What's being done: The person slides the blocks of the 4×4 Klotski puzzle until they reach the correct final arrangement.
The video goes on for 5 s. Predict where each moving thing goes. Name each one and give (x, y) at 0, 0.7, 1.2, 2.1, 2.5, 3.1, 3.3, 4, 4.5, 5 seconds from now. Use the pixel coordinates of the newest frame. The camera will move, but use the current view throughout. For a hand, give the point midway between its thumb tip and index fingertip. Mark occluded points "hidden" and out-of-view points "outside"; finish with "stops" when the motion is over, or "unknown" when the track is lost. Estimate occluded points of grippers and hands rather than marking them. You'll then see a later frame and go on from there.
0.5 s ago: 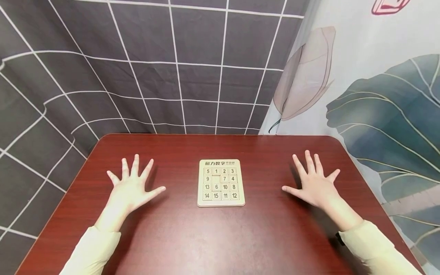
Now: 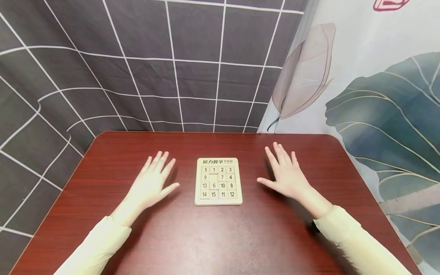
number 6 tile: (214, 186) (214, 186) (214, 185) (214, 177) stops
number 10 tile: (223, 186) (223, 186) (223, 186) (223, 186) (223, 186) (217, 185) (214, 186) stops
number 11 tile: (223, 194) (223, 194) (223, 194) (223, 194) (223, 194) (223, 194) (223, 194) (223, 193) (223, 186) (222, 185)
left hand: (178, 172) (211, 193) (213, 198) (213, 189) (215, 191) (216, 198) (212, 198) (222, 206) (222, 197) (229, 206)
right hand: (266, 164) (237, 174) (236, 181) (235, 181) unknown

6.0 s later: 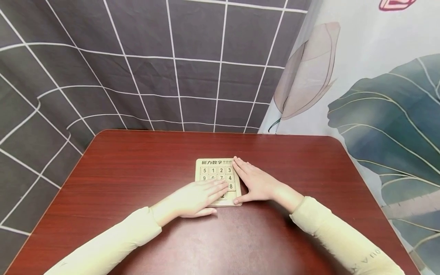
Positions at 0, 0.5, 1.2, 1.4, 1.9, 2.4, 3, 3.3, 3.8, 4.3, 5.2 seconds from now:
number 8 tile: (231, 186) (231, 188) (231, 195) stops
left hand: (225, 202) (229, 202) (227, 193) (228, 191) (227, 200) (227, 182) (227, 190) (221, 181) (227, 180) (215, 180) (217, 180)

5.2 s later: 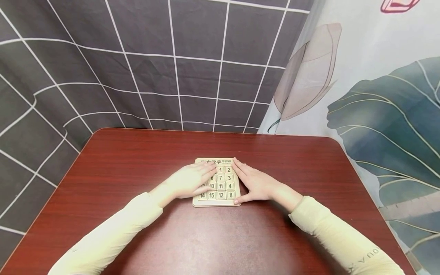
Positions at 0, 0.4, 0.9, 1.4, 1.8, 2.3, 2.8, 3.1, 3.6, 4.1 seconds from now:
left hand: (216, 180) (200, 180) (208, 181) (203, 187) (202, 185) (201, 189) (200, 195) (201, 190) (200, 208) (200, 206)

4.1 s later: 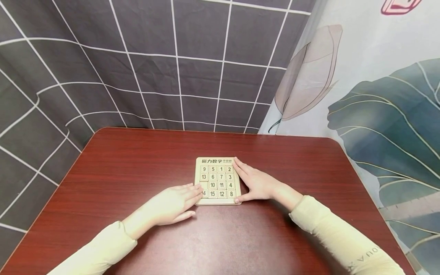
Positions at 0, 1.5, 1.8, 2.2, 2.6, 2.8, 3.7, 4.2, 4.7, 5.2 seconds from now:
number 12 tile: (222, 194) (222, 194) (222, 194) (213, 194) hidden hidden hidden hidden hidden hidden
number 8 tile: (232, 194) (232, 194) (232, 194) (232, 194) (232, 194) (232, 194) (222, 194) stops
number 4 tile: (231, 185) (231, 185) (231, 185) (231, 185) (231, 185) (231, 185) (231, 185) (230, 185) (230, 194) (231, 194)
number 14 tile: (203, 193) (204, 184) (204, 184) (204, 184) (204, 184) (204, 184) (204, 184) (204, 184) (204, 184) hidden
left hand: (201, 205) (205, 207) (220, 207) (215, 208) (218, 208) (225, 208) (219, 207) (228, 199) (227, 206) (228, 189)

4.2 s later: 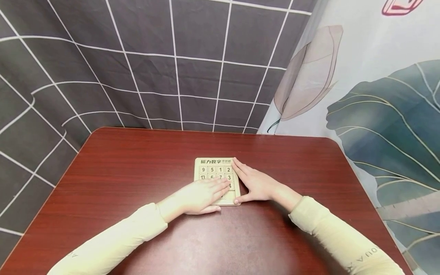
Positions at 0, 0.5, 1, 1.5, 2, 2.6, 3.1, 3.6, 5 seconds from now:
number 4 tile: (230, 186) (230, 195) stops
number 3 tile: (229, 177) (229, 177) (229, 177) (230, 186) stops
left hand: (228, 200) (227, 207) (228, 189) (228, 198) (229, 182) (228, 189) (223, 180) (229, 180) (215, 180)

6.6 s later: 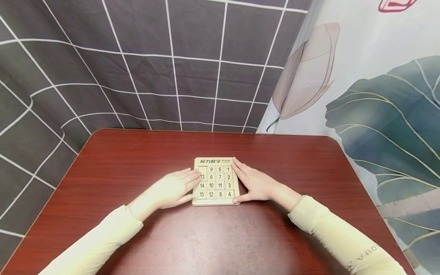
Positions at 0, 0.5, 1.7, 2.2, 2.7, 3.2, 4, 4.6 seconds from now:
number 12 tile: (211, 195) (211, 195) (211, 195) (211, 195) (211, 195) (208, 194) (205, 194) (202, 195)
number 8 tile: (220, 195) (220, 195) (220, 195) (220, 195) (220, 195) (220, 195) (220, 194) (211, 195)
number 15 tile: (201, 195) (201, 195) (201, 195) (202, 191) (202, 186) stops
left hand: (200, 187) (202, 182) (202, 195) (200, 202) (203, 200) (205, 208) (216, 206) (207, 208)

